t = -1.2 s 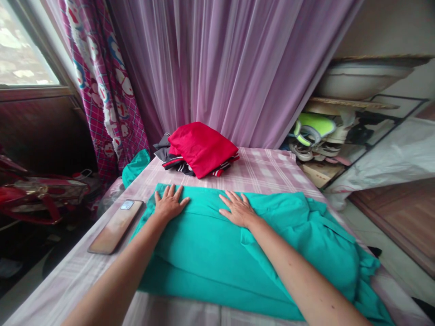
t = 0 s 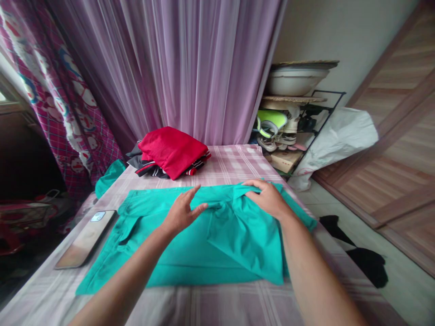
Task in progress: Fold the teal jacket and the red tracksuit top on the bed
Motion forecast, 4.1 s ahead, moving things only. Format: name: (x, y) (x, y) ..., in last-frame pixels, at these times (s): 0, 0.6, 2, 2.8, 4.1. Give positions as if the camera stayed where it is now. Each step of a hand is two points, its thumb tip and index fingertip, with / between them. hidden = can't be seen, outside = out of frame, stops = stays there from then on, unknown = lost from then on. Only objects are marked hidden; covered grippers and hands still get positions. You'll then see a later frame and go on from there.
left hand: (206, 205)/(201, 187) (169, 188)/(168, 178) (174, 206)/(170, 196) (174, 207)/(168, 195) (163, 198)/(167, 195)
right hand: (247, 191)/(240, 186) (251, 211)/(242, 201) (194, 209)/(193, 199) (239, 186)/(240, 179) (250, 198)/(246, 193)

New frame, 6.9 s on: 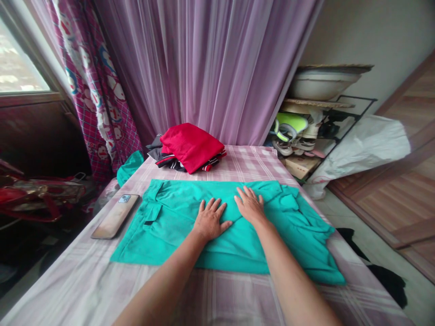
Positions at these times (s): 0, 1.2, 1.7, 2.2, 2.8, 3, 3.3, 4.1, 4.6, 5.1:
left hand: (232, 223)/(226, 203) (189, 216)/(183, 201) (189, 217)/(184, 202) (190, 216)/(184, 203) (170, 196)/(162, 187) (170, 194)/(164, 188) (165, 181)/(164, 182) (158, 181)/(156, 181) (173, 188)/(171, 179) (176, 192)/(172, 182)
right hand: (236, 197)/(236, 190) (235, 205)/(234, 197) (235, 206)/(235, 197) (236, 206)/(236, 198) (236, 207)/(235, 199) (236, 207)/(236, 199) (235, 207)/(235, 199) (235, 208)/(235, 199) (235, 207)/(235, 199) (230, 196)/(230, 189)

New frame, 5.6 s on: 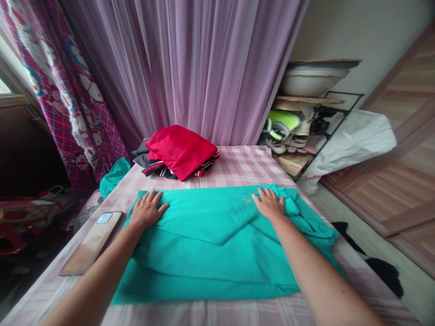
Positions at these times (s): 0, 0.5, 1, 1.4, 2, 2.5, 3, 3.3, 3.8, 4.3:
right hand: (255, 194)/(260, 188) (266, 210)/(254, 203) (265, 211)/(257, 208) (258, 193)/(252, 185) (224, 204)/(224, 189) (211, 222)/(210, 208) stops

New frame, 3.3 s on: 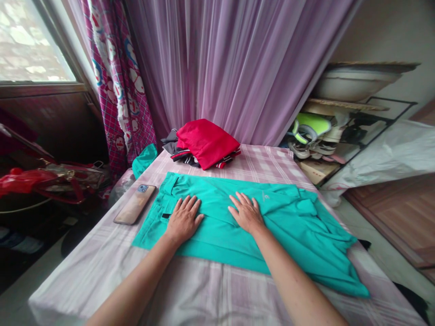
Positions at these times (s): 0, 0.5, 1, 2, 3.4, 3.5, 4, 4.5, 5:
teal jacket: (238, 223) (238, 223) (238, 223) (238, 223) (233, 215) (233, 215) (233, 215) (271, 224) (267, 229)
left hand: (203, 215)/(201, 201) (203, 216)/(204, 203) (193, 211)/(189, 197) (191, 209)/(187, 196) (151, 225)/(149, 219) (152, 225)/(148, 221) (157, 214)/(155, 212) (258, 220)/(258, 212) (242, 188)/(240, 189)
right hand: (230, 207)/(229, 196) (231, 207)/(230, 197) (231, 207)/(230, 197) (229, 206)/(229, 196) (176, 182)/(174, 173) (177, 182)/(174, 176) (185, 168)/(184, 168) (246, 168)/(244, 168) (254, 188)/(255, 178)

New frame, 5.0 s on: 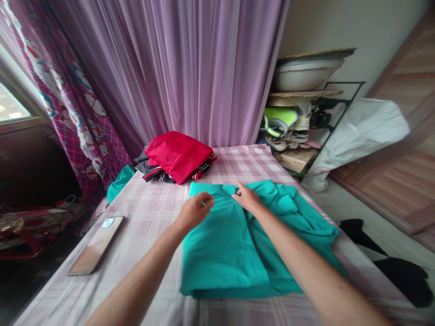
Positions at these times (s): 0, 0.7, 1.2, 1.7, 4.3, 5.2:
teal jacket: (251, 240) (245, 239) (218, 226) (219, 228) (227, 219) (227, 227)
folded red tracksuit top: (179, 157) (179, 157) (179, 157) (179, 157) (174, 149) (171, 150)
left hand: (214, 203)/(214, 203) (198, 197)/(192, 190) (163, 215)/(161, 216) (171, 230)/(169, 230) (185, 179)/(187, 171) (194, 187)/(194, 184)
right hand: (233, 196)/(234, 184) (264, 187)/(265, 180) (221, 179)/(220, 171) (252, 214)/(257, 203) (239, 246)/(235, 226) (255, 186)/(261, 181)

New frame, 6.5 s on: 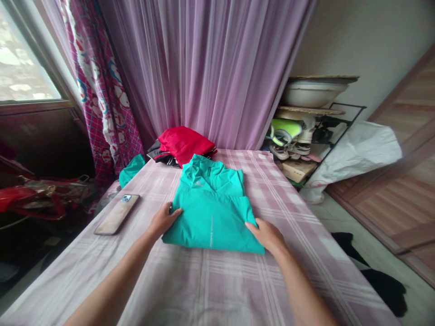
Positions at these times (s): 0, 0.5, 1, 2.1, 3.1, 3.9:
left hand: (183, 209)/(177, 206) (168, 240)/(167, 244) (171, 243)/(173, 240) (206, 210)/(203, 196) (206, 213)/(203, 198) (191, 199)/(190, 192)
right hand: (248, 222)/(252, 225) (233, 218)/(234, 206) (233, 218)/(235, 207) (231, 219)/(233, 207) (231, 208)/(230, 199) (248, 205)/(250, 200)

